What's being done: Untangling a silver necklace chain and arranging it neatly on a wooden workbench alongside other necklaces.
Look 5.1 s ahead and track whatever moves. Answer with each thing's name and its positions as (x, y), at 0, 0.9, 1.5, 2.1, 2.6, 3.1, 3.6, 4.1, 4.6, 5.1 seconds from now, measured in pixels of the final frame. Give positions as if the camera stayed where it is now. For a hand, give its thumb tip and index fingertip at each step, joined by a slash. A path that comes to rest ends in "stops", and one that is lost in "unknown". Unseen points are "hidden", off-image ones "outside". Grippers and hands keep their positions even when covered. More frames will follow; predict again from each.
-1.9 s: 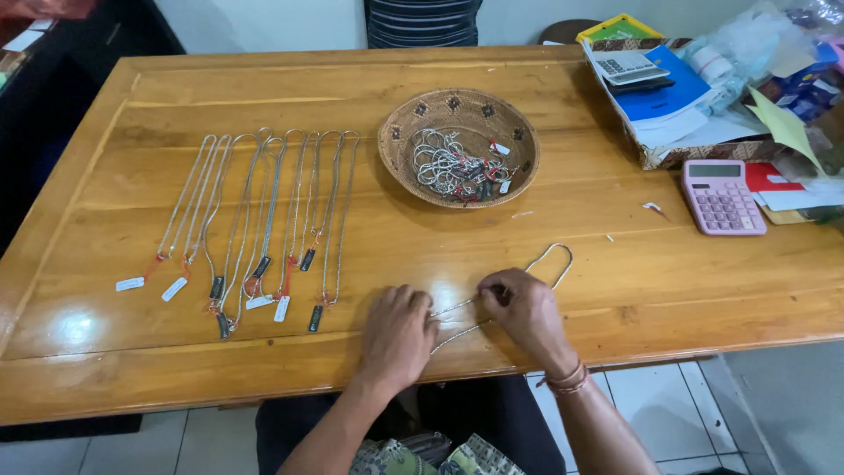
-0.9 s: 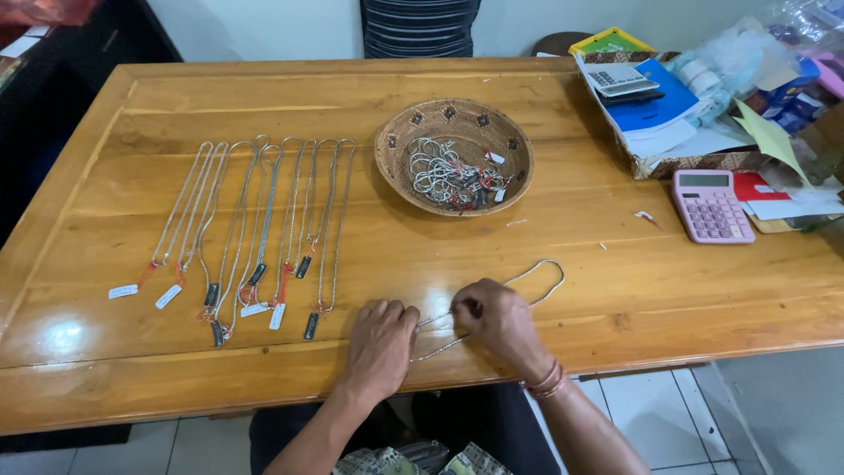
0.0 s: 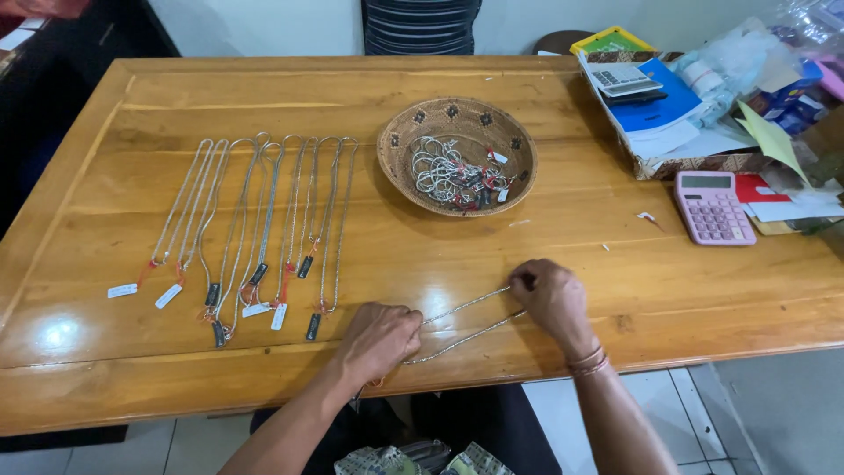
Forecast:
silver chain necklace with tag: (464, 321) (479, 310) (478, 315) (457, 321) (452, 318) (463, 313) (455, 310) (463, 305) (446, 307) (450, 308)
small maroon polishing cloth: (526, 282) (533, 279) (535, 284) (494, 294) (482, 297) (504, 293) (535, 301) (554, 308) (502, 290) (508, 282)
left hand: (415, 335)/(407, 340) (449, 305)/(447, 300) (436, 317)/(436, 322) (421, 318)/(415, 324) (445, 306)/(438, 293) (435, 303)/(441, 304) (414, 294)/(417, 290) (427, 291)/(426, 290) (423, 302)/(417, 302) (424, 304)/(416, 305)
right hand: (513, 283)/(513, 275) (520, 281)/(520, 274) (524, 284)/(523, 277) (481, 295)/(479, 287) (466, 292)/(466, 285) (494, 291)/(491, 285) (522, 299)/(522, 292) (543, 306)/(542, 301) (492, 289)/(492, 287) (499, 284)/(498, 279)

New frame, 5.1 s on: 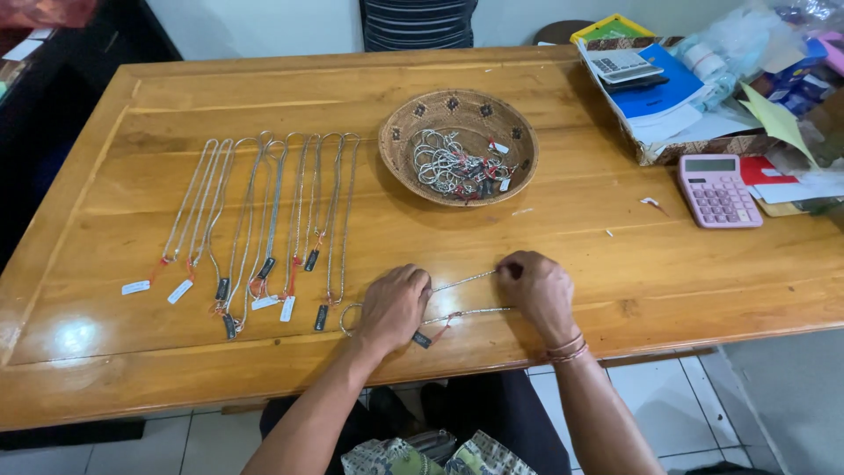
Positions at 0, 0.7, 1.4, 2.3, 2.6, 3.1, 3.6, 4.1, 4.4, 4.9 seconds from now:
silver chain necklace with tag: (456, 297) (459, 298) (454, 302) (445, 292) (447, 302) (451, 299) (448, 300) (452, 297) (487, 285) (488, 308)
small maroon polishing cloth: (513, 270) (520, 272) (495, 288) (508, 325) (559, 295) (544, 298) (543, 280) (543, 253) (573, 240) (534, 304)
left hand: (430, 294)/(423, 295) (430, 297)/(423, 296) (431, 296)/(424, 294) (462, 331)/(458, 336) (456, 342)/(447, 343) (446, 353)/(439, 349) (438, 357)/(430, 358) (434, 361)/(427, 363) (436, 364)/(421, 362) (422, 382)/(414, 357)
right hand: (504, 272)/(503, 268) (509, 272)/(507, 267) (483, 285)/(482, 278) (493, 321)/(486, 313) (544, 292)/(540, 287) (528, 296)/(523, 295) (530, 283)/(523, 278) (532, 254)/(530, 250) (566, 242)/(562, 237) (542, 300)/(536, 296)

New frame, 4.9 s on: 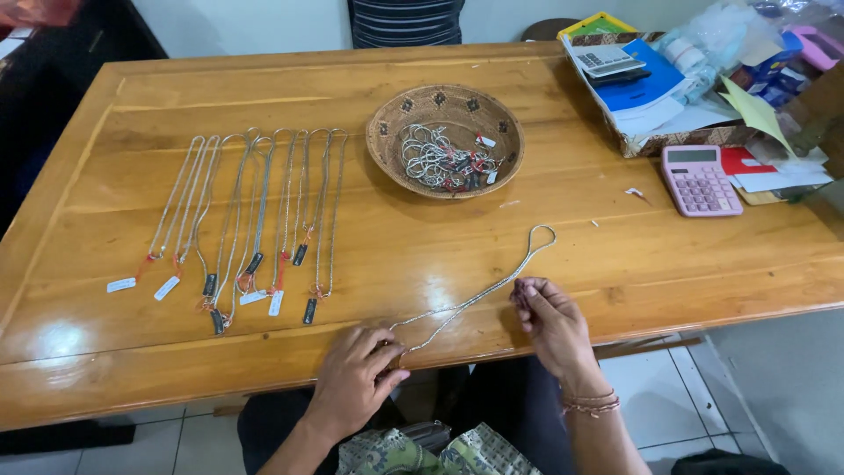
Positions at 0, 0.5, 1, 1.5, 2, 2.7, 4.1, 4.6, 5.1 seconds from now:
small maroon polishing cloth: (520, 294) (488, 314) (458, 321) (440, 327) (462, 317) (438, 334) (453, 366) (458, 336) (454, 340)
left hand: (410, 373)/(402, 348) (399, 318)/(405, 324) (415, 316)/(417, 321) (435, 320)/(424, 314) (428, 321)/(421, 321) (436, 328)/(440, 339) (456, 365)/(460, 301) (466, 370)/(463, 304) (456, 364)/(463, 314)
right hand: (527, 290)/(522, 286) (495, 304)/(483, 308) (461, 316)/(455, 310) (463, 308)/(457, 316) (475, 318)/(471, 322) (443, 335)/(434, 319) (448, 336)/(445, 350) (456, 330)/(456, 359) (453, 329)/(456, 351)

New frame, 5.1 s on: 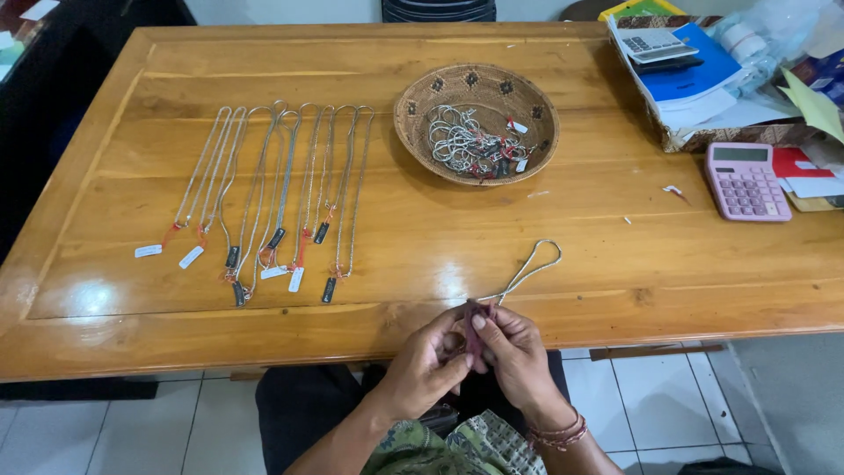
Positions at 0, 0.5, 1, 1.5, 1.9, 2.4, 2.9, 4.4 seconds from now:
small maroon polishing cloth: (475, 330) (496, 317) (466, 319) (474, 322) (472, 313) (480, 322) (475, 315) (479, 349)
left hand: (476, 355)/(486, 305) (452, 320)/(457, 340) (461, 325)/(460, 343) (472, 329)/(455, 349) (471, 313)/(466, 326) (474, 317)/(466, 332) (475, 321)/(481, 331) (470, 320)/(441, 342)
right hand: (474, 319)/(476, 342) (501, 317)/(485, 313) (470, 330)/(470, 311) (482, 338)/(476, 323) (480, 333)/(471, 311) (488, 327)/(481, 314) (479, 331)/(480, 304) (482, 327)/(476, 321)

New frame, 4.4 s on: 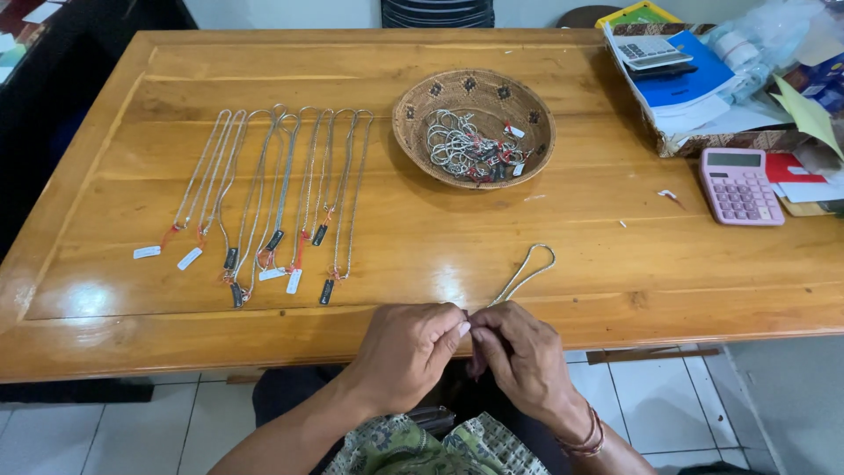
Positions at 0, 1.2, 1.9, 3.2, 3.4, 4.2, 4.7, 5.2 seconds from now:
silver chain necklace with tag: (510, 286) (496, 299) (481, 291) (503, 300) (496, 303) (481, 303) (468, 308) (475, 304)
small maroon polishing cloth: (476, 354) (496, 353) (512, 336) (524, 344) (510, 354) (553, 342) (518, 327) (512, 306)
left hand: (467, 324)/(439, 346) (470, 304)/(446, 318) (443, 260)/(439, 282) (483, 301)/(465, 320) (481, 302)/(466, 316) (439, 291)/(424, 315) (443, 310)/(450, 307) (459, 304)/(458, 324)
right hand: (479, 331)/(473, 325) (500, 333)/(493, 337) (514, 316)/(503, 323) (518, 321)/(508, 337) (505, 328)/(497, 343) (528, 307)/(529, 329) (521, 310)/(506, 301) (510, 288)/(502, 283)

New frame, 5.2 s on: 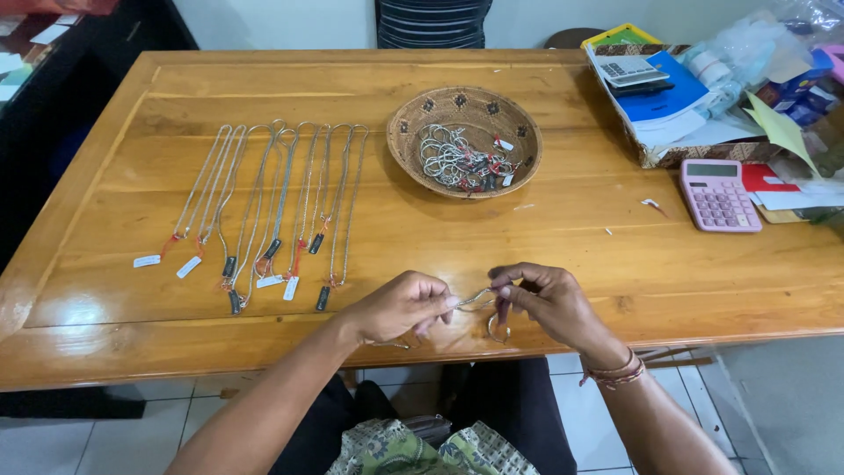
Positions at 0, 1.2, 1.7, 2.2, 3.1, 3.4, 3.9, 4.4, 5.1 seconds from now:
silver chain necklace with tag: (467, 306) (464, 287) (473, 307) (471, 298) (465, 300) (469, 312) (460, 295) (476, 319) (467, 259)
small maroon polishing cloth: (502, 309) (492, 299) (501, 317) (530, 315) (529, 312) (507, 306) (540, 302) (499, 293) (544, 255)
left hand: (451, 305)/(449, 326) (440, 271)/(427, 292) (462, 308)/(458, 316) (431, 295)/(427, 310) (427, 298)/(419, 320) (474, 288)/(469, 312) (427, 278)/(407, 306) (480, 260)/(459, 298) (413, 238)/(418, 265)
right hand: (501, 291)/(492, 286) (494, 291)/(486, 297) (492, 302)/(487, 319) (518, 296)/(521, 318) (518, 294)/(522, 318) (492, 289)/(505, 314) (528, 279)/(541, 309) (488, 269)/(500, 297) (537, 233)/(540, 257)

